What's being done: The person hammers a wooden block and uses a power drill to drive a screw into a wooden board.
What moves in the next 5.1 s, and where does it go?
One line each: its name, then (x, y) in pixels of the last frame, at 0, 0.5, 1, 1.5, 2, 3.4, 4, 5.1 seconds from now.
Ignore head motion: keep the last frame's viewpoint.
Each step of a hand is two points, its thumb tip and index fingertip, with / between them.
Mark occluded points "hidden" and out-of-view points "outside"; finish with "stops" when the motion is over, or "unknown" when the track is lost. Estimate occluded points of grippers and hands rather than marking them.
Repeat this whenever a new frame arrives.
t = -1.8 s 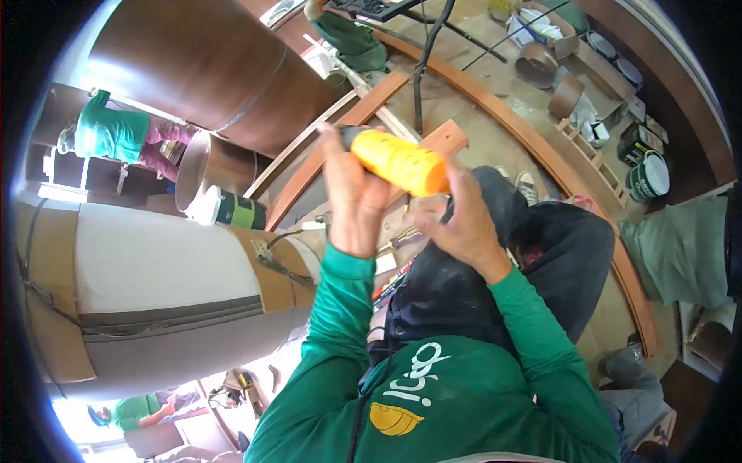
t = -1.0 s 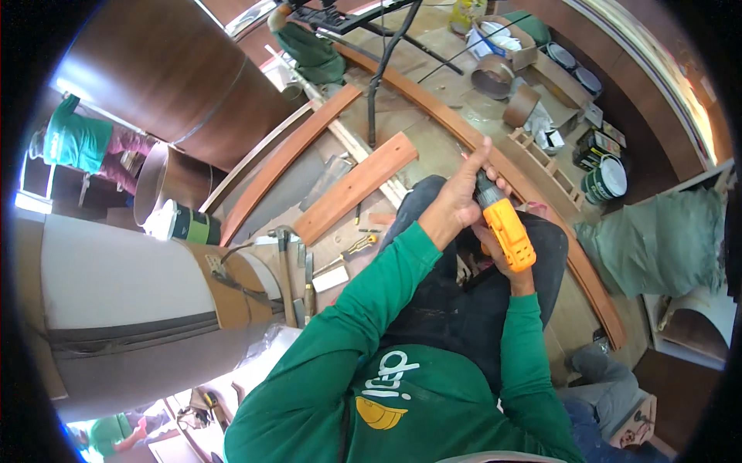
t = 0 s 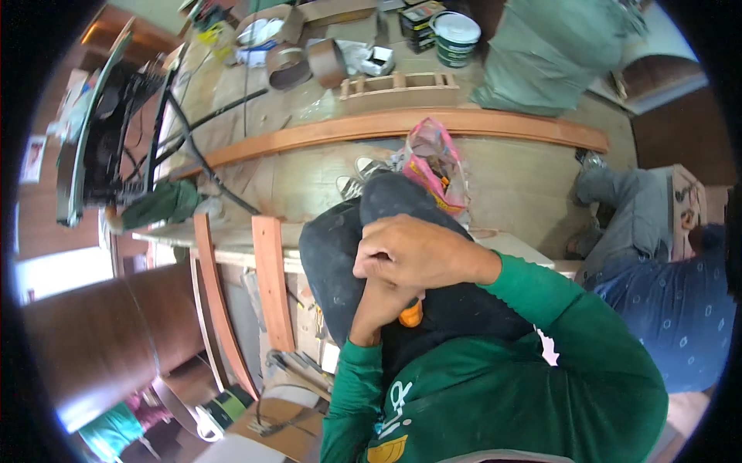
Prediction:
orange cordless drill: (410, 311) (401, 308) (414, 295) (414, 295) (414, 295) (410, 283) (412, 283) (304, 295)
drill bit with orange collar: (377, 165) (423, 149) hidden hidden hidden hidden hidden hidden
black and yellow screwdriver bit: hidden hidden hidden hidden (370, 306) (379, 262) (385, 270) (172, 299)
left hand: (417, 270)/(416, 269) (424, 291)/(409, 281) (310, 337)/(309, 331) (317, 302)/(314, 298) (366, 317)/(338, 305) (421, 283)/(372, 244) (424, 283)/(378, 242) (205, 338)/(155, 275)
right hand: (369, 269)/(357, 256) (424, 140)/(421, 140) (449, 161)/(446, 160) (417, 320)/(417, 263) (372, 326)/(362, 304) (378, 275)/(389, 267) (395, 265)/(386, 260) (299, 271)/(258, 247)

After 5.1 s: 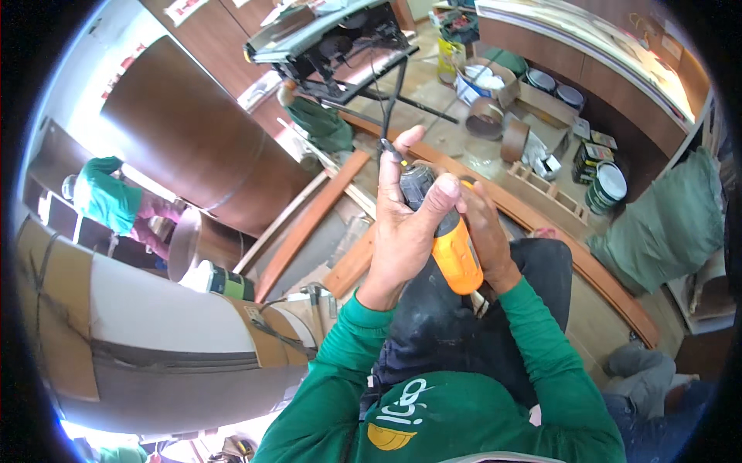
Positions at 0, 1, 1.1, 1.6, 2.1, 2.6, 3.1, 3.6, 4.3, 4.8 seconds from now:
orange cordless drill: (450, 241) (449, 279) (449, 278) (457, 280) (465, 275) (464, 262) (464, 282) (464, 282) (465, 281) (467, 275)
black and yellow screwdriver bit: (395, 155) (411, 200) (413, 199) (418, 195) (425, 196) hidden hidden hidden hidden (429, 204)
left hand: (453, 177)/(419, 133) (389, 182)/(424, 199) (389, 182)/(424, 200) (394, 175)/(430, 193) (410, 178)/(441, 192) (387, 180)/(414, 189) (410, 186)/(438, 203) (408, 190)/(438, 207) (474, 221)/(459, 221) (464, 224)/(452, 225)
right hand: (448, 231)/(458, 189) (437, 271)/(445, 253) (436, 270)/(445, 253) (434, 272)/(442, 257) (437, 270)/(449, 254) (445, 264)/(456, 240) (441, 270)/(451, 257) (443, 268)/(451, 253) (459, 261)/(459, 242) (452, 262)/(457, 244)

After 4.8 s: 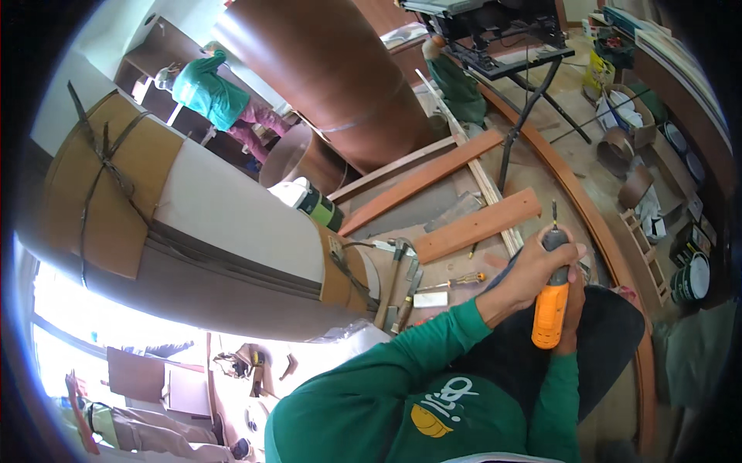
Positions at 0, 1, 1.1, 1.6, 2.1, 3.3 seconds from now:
orange cordless drill: (552, 299) (544, 297) (542, 297) (542, 296) (542, 294) (394, 228)
black and yellow screwdriver bit: (554, 214) (543, 212) (541, 212) (540, 211) (539, 211) hidden
left hand: (581, 251)/(570, 246) (572, 248)/(559, 240) (570, 247)/(558, 240) (568, 247)/(556, 239) (563, 243)/(555, 235) (370, 230)/(376, 228)
right hand: (548, 279)/(560, 265) (546, 278)/(557, 266) (545, 278)/(556, 266) (545, 280)/(555, 268) (544, 280)/(552, 264) (535, 446)/(519, 428)

